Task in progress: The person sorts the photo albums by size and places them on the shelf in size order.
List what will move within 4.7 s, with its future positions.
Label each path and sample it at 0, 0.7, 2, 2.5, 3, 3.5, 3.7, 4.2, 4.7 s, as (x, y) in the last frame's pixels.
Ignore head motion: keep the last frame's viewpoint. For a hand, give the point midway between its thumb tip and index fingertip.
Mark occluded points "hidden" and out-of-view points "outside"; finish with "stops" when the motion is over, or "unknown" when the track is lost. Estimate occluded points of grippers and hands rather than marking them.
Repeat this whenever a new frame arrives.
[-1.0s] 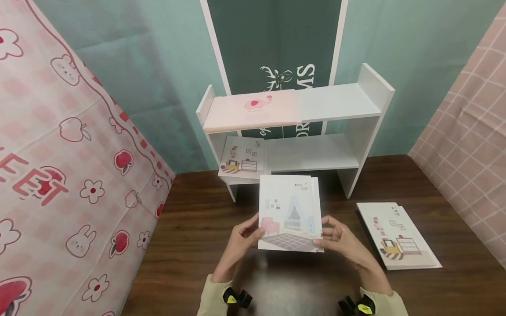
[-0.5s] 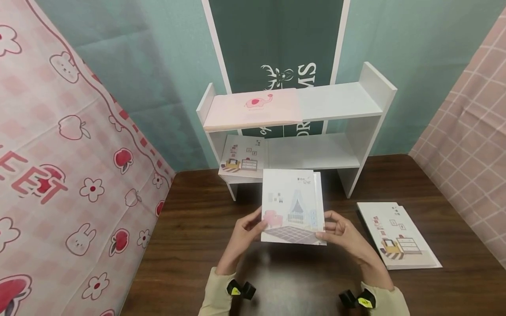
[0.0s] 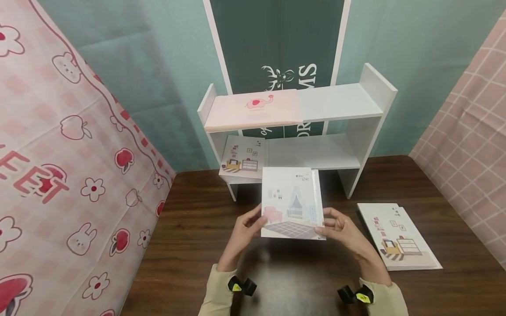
stack of white photo albums with tower drawing: (292, 203) (291, 196) (292, 187) (293, 185) (292, 185) (291, 182) (292, 181) (292, 179) (291, 177)
left hand: (270, 212) (269, 205) (271, 196) (274, 203) (279, 205) (281, 206) (282, 206) stops
right hand: (323, 225) (322, 215) (327, 199) (325, 201) (316, 215) (315, 211) (316, 209) (317, 207) (317, 203)

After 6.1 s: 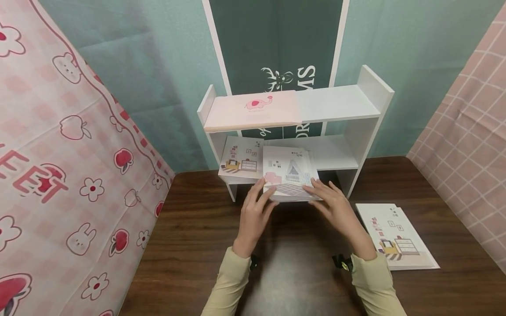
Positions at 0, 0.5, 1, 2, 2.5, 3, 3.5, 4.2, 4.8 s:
stack of white photo albums with tower drawing: (289, 172) (289, 171) (288, 170) (287, 165) (287, 163) (286, 161) (285, 159) stops
left hand: (281, 197) (281, 195) (281, 192) (279, 186) (278, 184) (277, 181) (277, 179) stops

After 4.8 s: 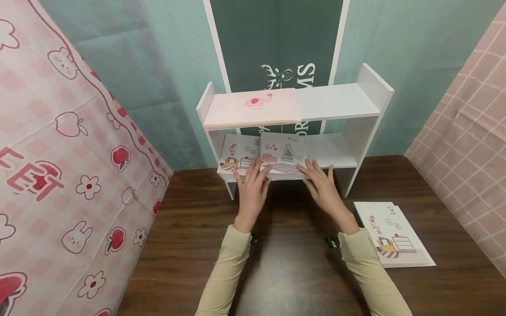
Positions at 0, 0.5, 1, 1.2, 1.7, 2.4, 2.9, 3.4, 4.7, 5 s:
left hand: (275, 174) (279, 175) (285, 181) (288, 184) (292, 194) (300, 203) (307, 207) (311, 209) (319, 218) (323, 222)
right hand: (307, 174) (308, 176) (314, 179) (316, 181) (322, 186) (334, 189) (341, 191) (344, 194) (367, 201) (371, 204)

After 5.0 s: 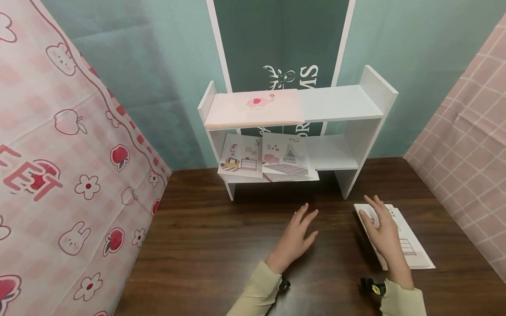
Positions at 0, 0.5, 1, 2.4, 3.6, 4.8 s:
left hand: (324, 223) (329, 228) (338, 235) (356, 252) (376, 257) (382, 258)
right hand: (372, 206) (383, 207) (394, 212) (420, 233) (424, 234) (420, 235)

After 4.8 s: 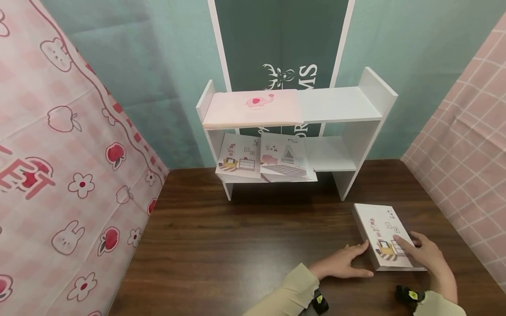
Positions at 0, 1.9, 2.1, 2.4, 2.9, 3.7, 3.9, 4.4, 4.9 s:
stack of white photo albums with yellow shop drawing: (387, 237) (381, 232) (380, 230) (378, 229) (373, 226) (370, 221) (368, 219) (365, 214) (364, 210)
left hand: (379, 260) (371, 248) (368, 245) (366, 244) (359, 240) (355, 237) (354, 236) (351, 232) (349, 228)

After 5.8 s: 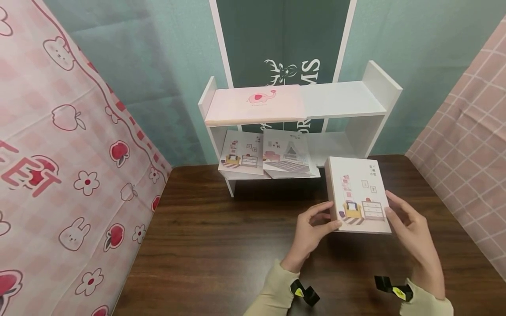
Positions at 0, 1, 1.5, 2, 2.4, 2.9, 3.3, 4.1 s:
stack of white photo albums with yellow shop drawing: (358, 195) (346, 189) (346, 183) (345, 179) (345, 178) (343, 178) (343, 177) (341, 173)
left hand: (344, 216) (331, 210) (331, 201) (334, 197) (336, 201) (335, 200) (338, 201) (336, 195)
right hand: (395, 205) (382, 199) (382, 194) (381, 194) (381, 194) (373, 208) (371, 208) (368, 202)

